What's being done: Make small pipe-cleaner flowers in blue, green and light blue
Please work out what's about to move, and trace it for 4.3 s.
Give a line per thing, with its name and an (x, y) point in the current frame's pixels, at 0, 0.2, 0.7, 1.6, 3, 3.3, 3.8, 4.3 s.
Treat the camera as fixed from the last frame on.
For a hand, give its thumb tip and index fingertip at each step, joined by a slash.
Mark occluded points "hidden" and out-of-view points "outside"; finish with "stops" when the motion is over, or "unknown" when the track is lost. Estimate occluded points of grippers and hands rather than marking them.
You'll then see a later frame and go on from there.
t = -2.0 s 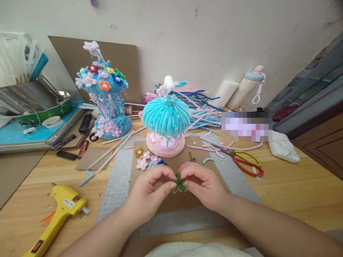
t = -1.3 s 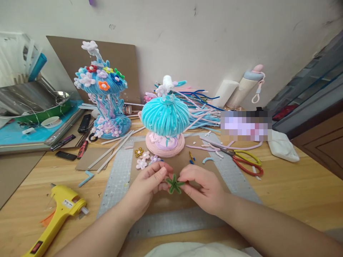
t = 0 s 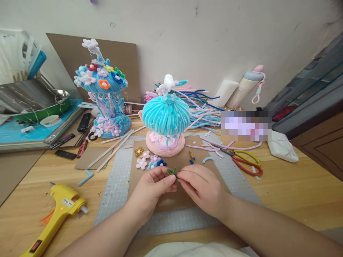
right hand: (184, 180)/(176, 179) (184, 180)/(176, 180) (182, 181)/(177, 184) (181, 179)/(177, 180) (179, 177)/(176, 178) (179, 178)/(175, 180) (178, 179)/(181, 185) (177, 177)/(175, 176)

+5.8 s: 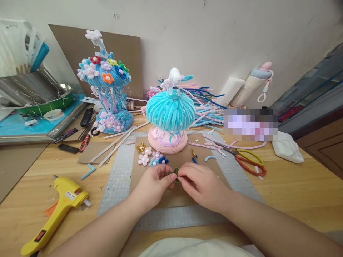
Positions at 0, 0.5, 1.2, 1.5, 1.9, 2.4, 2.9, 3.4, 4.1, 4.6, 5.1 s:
green pipe-cleaner flower: (176, 174) (175, 169) (177, 184) (177, 176) (176, 177) (177, 175) (178, 176) (181, 176) (179, 179) (177, 172) (180, 176)
left hand: (179, 175)/(175, 176) (177, 172)/(175, 173) (183, 180)/(179, 185) (178, 174)/(174, 174) (179, 175)/(175, 176) (178, 174)/(175, 174) (179, 172)/(175, 175) (180, 177)/(177, 175) (181, 181)/(177, 177) (178, 178)/(175, 172) (168, 178)/(178, 184)
right hand: (182, 178)/(180, 183) (179, 172)/(181, 174) (180, 184)/(182, 185) (178, 178)/(179, 177) (177, 176)/(181, 181) (178, 173)/(181, 176) (177, 173)/(180, 179) (179, 183)/(181, 185) (178, 178)/(180, 183) (180, 175)/(178, 173) (182, 173)/(183, 180)

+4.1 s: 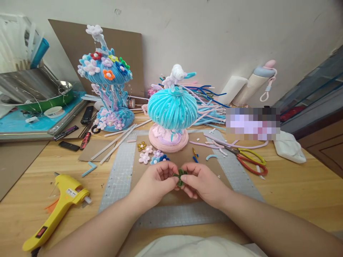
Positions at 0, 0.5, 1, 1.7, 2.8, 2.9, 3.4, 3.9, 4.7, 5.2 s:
green pipe-cleaner flower: (181, 178) (178, 171) (181, 175) (176, 173) (177, 174) (175, 173) (176, 175) (176, 176) (176, 180) (177, 171)
left hand: (182, 179)/(178, 176) (179, 176)/(177, 170) (169, 176)/(180, 183) (179, 171)/(177, 172) (181, 173)/(176, 175) (180, 172)/(175, 172) (180, 172)/(174, 178) (181, 174)/(173, 179) (183, 178)/(176, 181) (180, 174)/(177, 176)
right hand: (179, 177)/(181, 181) (181, 173)/(179, 171) (183, 171)/(184, 178) (180, 172)/(185, 178) (185, 166)/(183, 174) (182, 168)/(181, 175) (179, 177)/(181, 179) (179, 178)/(180, 180) (181, 181)/(185, 185) (180, 176)/(185, 179)

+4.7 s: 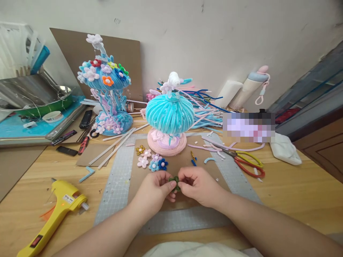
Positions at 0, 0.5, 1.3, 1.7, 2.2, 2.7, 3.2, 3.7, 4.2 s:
green pipe-cleaner flower: (175, 183) (175, 175) (175, 178) (175, 181) (174, 176) (174, 174) (176, 179) stops
left hand: (182, 182)/(175, 185) (179, 178)/(176, 180) (177, 178)/(175, 178) (179, 181)/(172, 184) (172, 178)/(174, 175) (174, 177)/(172, 177) (174, 184)/(174, 185) (172, 180)/(174, 182) (173, 182)/(171, 187)
right hand: (180, 185)/(183, 189) (178, 179)/(183, 183) (178, 179)/(179, 181) (180, 184)/(185, 188) (178, 178)/(180, 183) (176, 178)/(177, 184) (180, 183)/(187, 190) (178, 179)/(179, 185) (179, 179)/(179, 187)

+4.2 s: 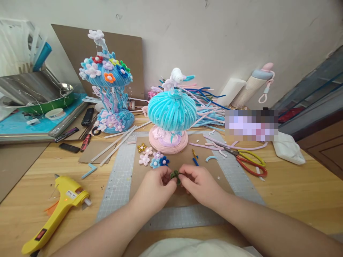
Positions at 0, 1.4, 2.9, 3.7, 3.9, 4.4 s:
left hand: (174, 179)/(172, 184) (174, 179)/(176, 182) (178, 173)/(173, 178) (180, 173)/(173, 174) (182, 178)/(176, 180) (179, 177)/(174, 181)
right hand: (180, 177)/(181, 184) (177, 176)/(176, 180) (183, 178)/(181, 183) (183, 178)/(179, 177) (183, 179)/(177, 176) (183, 181)/(179, 181)

